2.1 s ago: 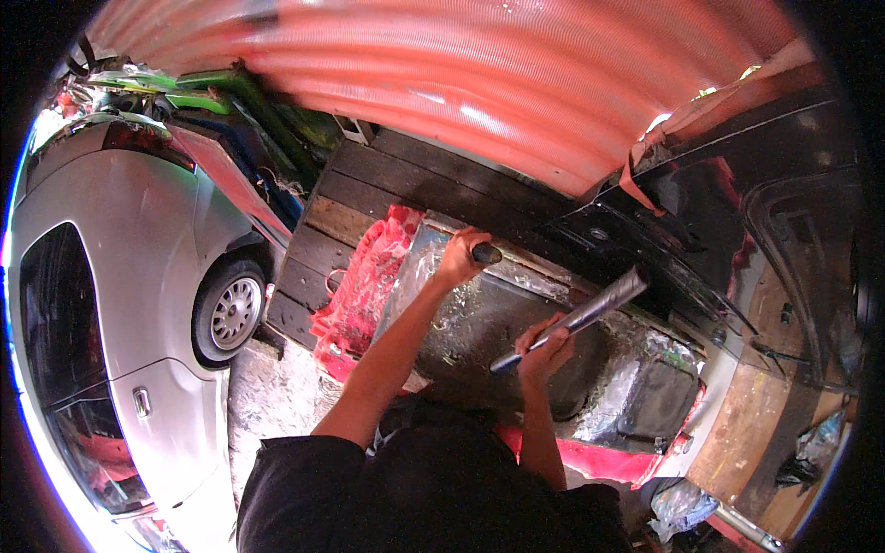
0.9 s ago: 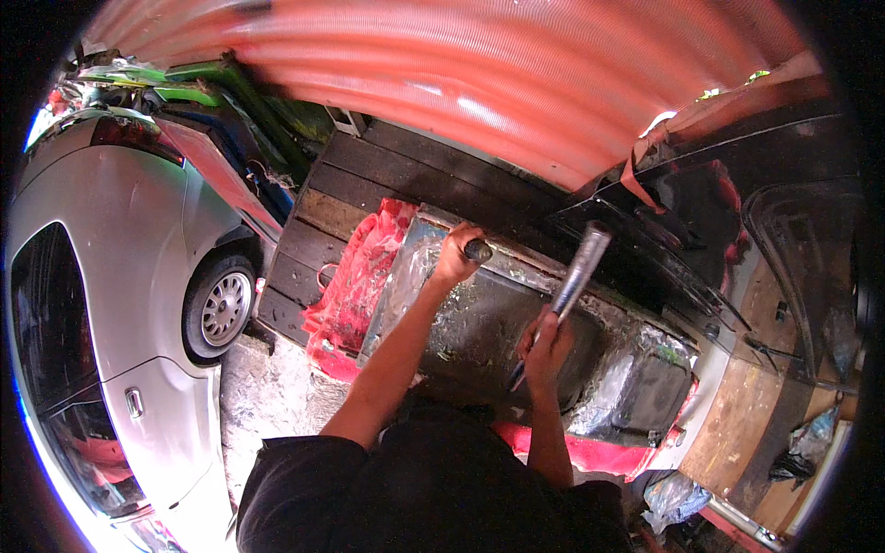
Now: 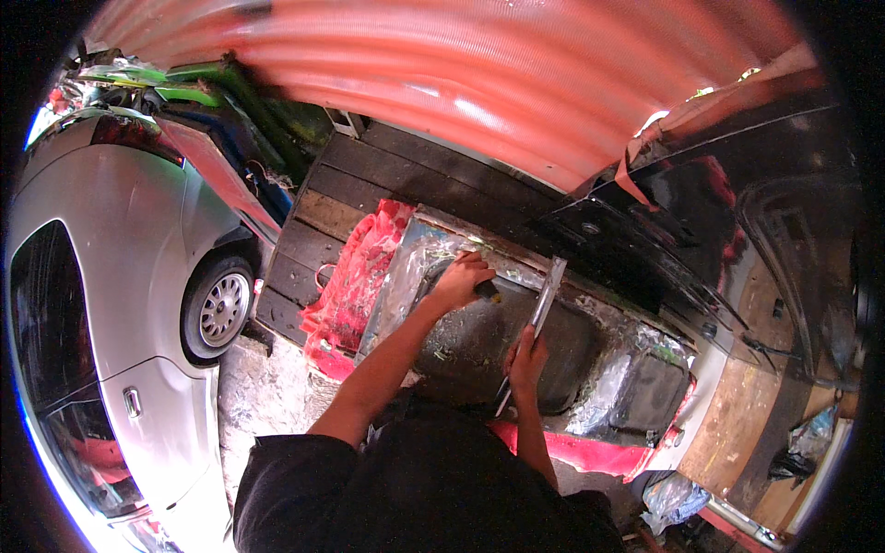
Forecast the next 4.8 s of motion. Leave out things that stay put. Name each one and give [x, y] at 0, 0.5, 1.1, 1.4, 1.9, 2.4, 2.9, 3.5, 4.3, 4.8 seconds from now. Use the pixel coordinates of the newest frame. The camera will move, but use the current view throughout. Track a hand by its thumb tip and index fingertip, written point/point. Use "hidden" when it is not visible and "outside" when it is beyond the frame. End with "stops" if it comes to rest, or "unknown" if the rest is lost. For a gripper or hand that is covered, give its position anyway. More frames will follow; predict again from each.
black-handled chisel: [481, 288] [427, 286] [445, 277] [458, 292] [463, 267] [463, 256] [469, 262] [469, 249] [469, 239] [471, 242]
silver metal pipe: [532, 332] [524, 336] [529, 341] [528, 340] [532, 334] [520, 304] [528, 321] [533, 319] [541, 278] [526, 290]
left hand: [478, 289]/[488, 277] [431, 287]/[431, 274] [446, 289]/[451, 271] [456, 295]/[461, 282] [464, 270]/[464, 260] [463, 259]/[464, 247] [468, 266]/[469, 253] [469, 254]/[470, 240] [469, 243]/[468, 231] [469, 248]/[470, 232]
right hand: [529, 328]/[518, 341] [523, 333]/[512, 347] [526, 337]/[516, 349] [527, 335]/[517, 349] [532, 332]/[520, 341] [519, 294]/[508, 311] [535, 311]/[519, 329] [538, 313]/[522, 329] [532, 271]/[524, 288] [521, 282]/[514, 294]

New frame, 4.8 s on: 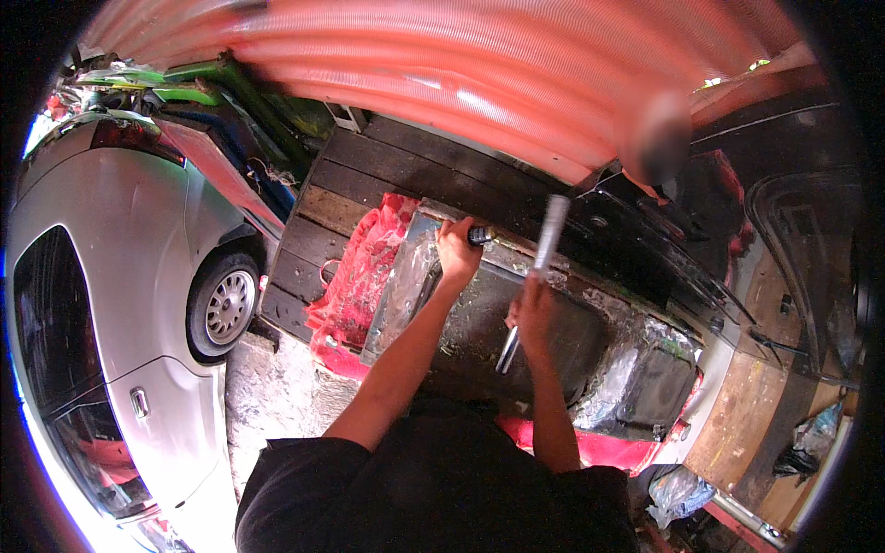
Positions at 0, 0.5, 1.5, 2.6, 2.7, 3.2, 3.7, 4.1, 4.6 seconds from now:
black-handled chisel: [476, 235] [470, 233] [477, 256] [463, 263] [464, 262] [466, 258] [467, 267] [475, 274] [465, 253]
silver metal pipe: [532, 283] [508, 287] [506, 309] [546, 318] [543, 320] [497, 320] [522, 315] [530, 334] [527, 318]
left hand: [474, 241]/[475, 225] [470, 241]/[470, 227] [474, 259]/[478, 247] [470, 265]/[465, 260] [469, 265]/[465, 260] [473, 261]/[467, 255] [470, 271]/[468, 262] [474, 276]/[477, 265] [473, 254]/[466, 250]
right hand: [528, 275]/[520, 288] [505, 280]/[506, 293] [511, 305]/[503, 323] [536, 320]/[523, 330] [535, 322]/[521, 330] [488, 327]/[495, 323] [516, 315]/[508, 328] [524, 334]/[515, 351] [510, 315]/[502, 327]

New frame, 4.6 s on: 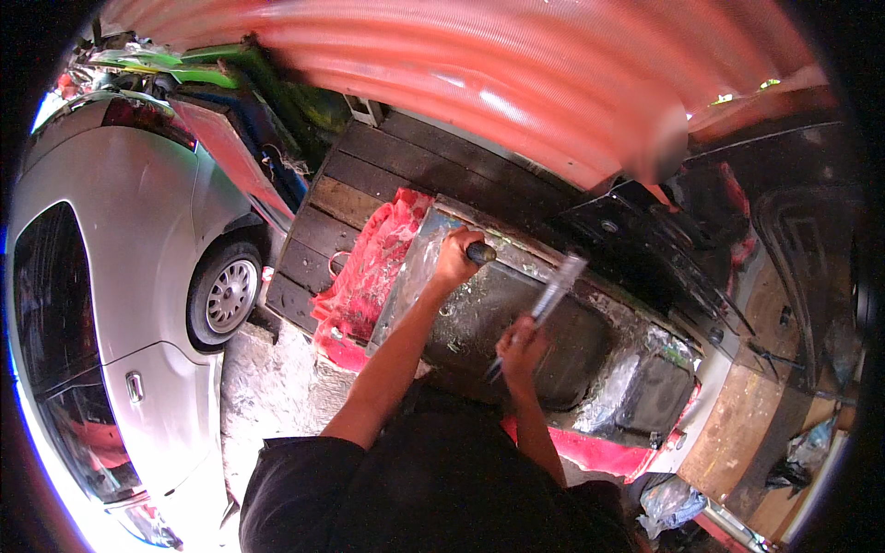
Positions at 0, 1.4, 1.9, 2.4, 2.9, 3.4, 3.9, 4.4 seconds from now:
black-handled chisel: [476, 252] [481, 270] [478, 275] [474, 274] [465, 265] [466, 252] [466, 249] [471, 259]
silver metal pipe: [535, 318] [550, 309] [533, 327] [541, 328] [534, 327] [502, 313] [482, 306] [518, 314]
left hand: [483, 254]/[477, 249] [475, 274]/[482, 261] [475, 275]/[482, 261] [475, 279]/[479, 266] [465, 270]/[471, 256] [470, 256]/[467, 245] [469, 253]/[467, 241] [474, 261]/[472, 252]
right hand: [518, 315]/[510, 326] [554, 301]/[537, 316] [535, 321]/[520, 336] [546, 322]/[530, 335] [539, 320]/[524, 334] [500, 307]/[491, 319] [479, 300]/[475, 313] [520, 306]/[506, 320]

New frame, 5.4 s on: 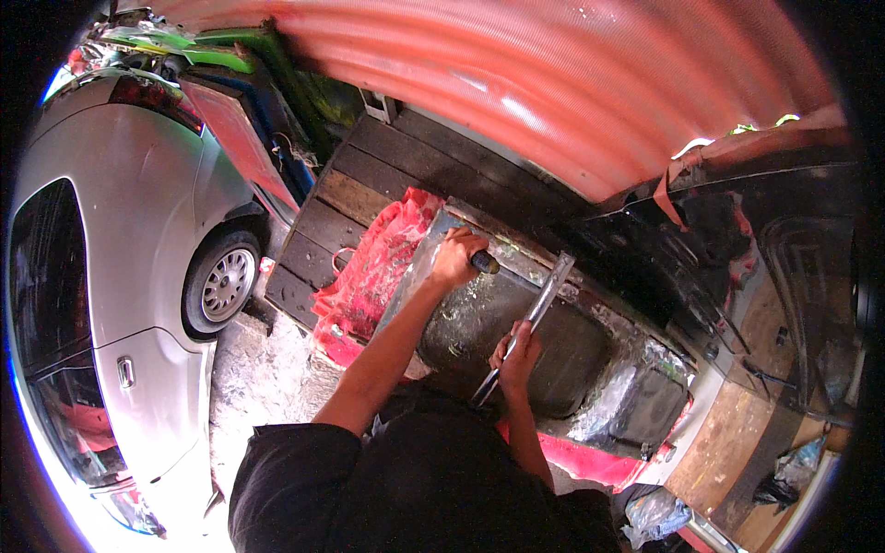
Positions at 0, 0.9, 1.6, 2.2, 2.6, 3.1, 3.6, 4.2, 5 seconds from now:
black-handled chisel: [480, 260] [479, 247] [473, 243] [476, 258] [479, 250] [473, 247] [475, 246] [470, 243] [483, 262]
silver metal pipe: [526, 328] [515, 308] [499, 316] [512, 329] [490, 313] [505, 318] [525, 316] [488, 306] [512, 331]
left hand: [477, 262]/[482, 250] [479, 248]/[484, 236] [473, 243]/[474, 234] [478, 262]/[480, 252] [477, 254]/[481, 243] [473, 248]/[475, 237] [474, 249]/[477, 236] [474, 244]/[470, 232] [482, 265]/[486, 254]
right hand: [528, 323]/[512, 336] [508, 305]/[495, 319] [500, 306]/[490, 321] [516, 320]/[503, 332] [489, 307]/[484, 320] [505, 309]/[494, 321] [525, 310]/[507, 319] [487, 298]/[482, 312] [516, 321]/[503, 335]

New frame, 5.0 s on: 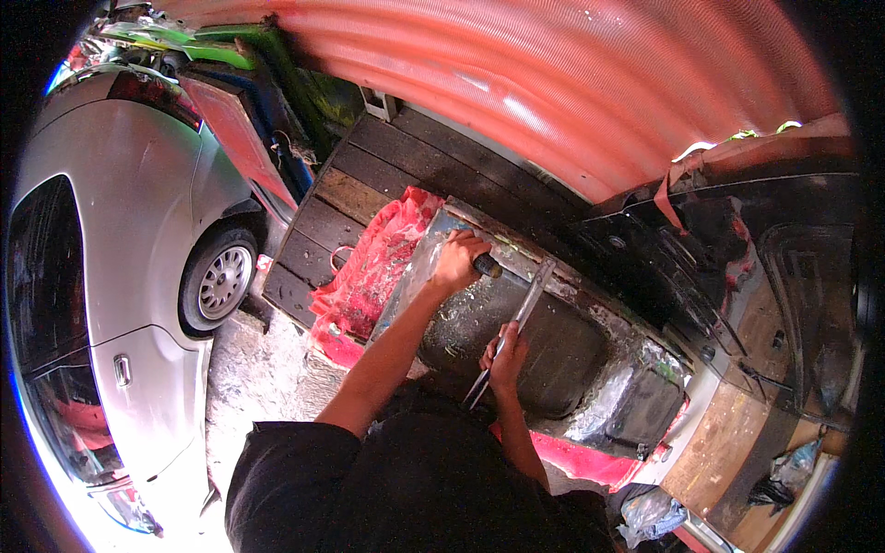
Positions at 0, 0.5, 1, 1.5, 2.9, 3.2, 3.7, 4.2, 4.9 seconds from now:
black-handled chisel: [483, 263] [478, 253] [450, 247] [372, 211] [416, 206] [430, 215] [410, 213] [400, 215] [381, 260]
silver metal pipe: [510, 332] [515, 325] [513, 309] [505, 335] [483, 323] [472, 278] [478, 278] [471, 294] [470, 310]
left hand: [481, 266]/[485, 255] [478, 256]/[481, 245] [457, 250]/[454, 238] [395, 222]/[381, 204] [432, 230]/[430, 215] [436, 232]/[440, 222] [424, 229]/[422, 218] [421, 232]/[415, 216] [398, 280]/[394, 264]
right hand: [515, 322]/[502, 336] [516, 319]/[501, 328] [512, 306]/[499, 315] [507, 328]/[494, 339] [487, 315]/[473, 328] [469, 273]/[462, 285] [468, 268]/[475, 276] [465, 286]/[462, 296] [465, 302]/[458, 313]

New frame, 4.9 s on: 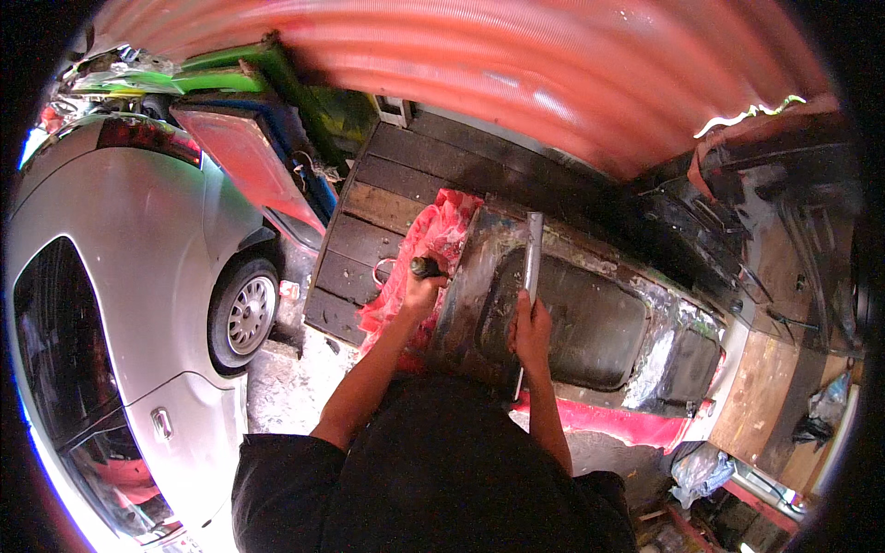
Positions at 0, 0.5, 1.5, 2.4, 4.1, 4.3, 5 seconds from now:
black-handled chisel: [426, 267] [475, 300] [492, 299] [495, 297] [489, 302] [497, 309] [480, 311]
silver metal pipe: [527, 301] [528, 340] [528, 356] [525, 378] [509, 374] [535, 372] [540, 356]
left hand: [447, 283]/[440, 268] [482, 307]/[487, 297] [491, 305]/[492, 291] [491, 304]/[493, 290] [492, 309]/[491, 297] [493, 310]/[495, 298] [484, 310]/[483, 299]
right hand: [522, 294]/[514, 306] [526, 332]/[520, 346] [531, 349]/[524, 350] [538, 354]/[527, 358] [528, 364]/[517, 363] [544, 361]/[532, 365] [547, 349]/[536, 353]

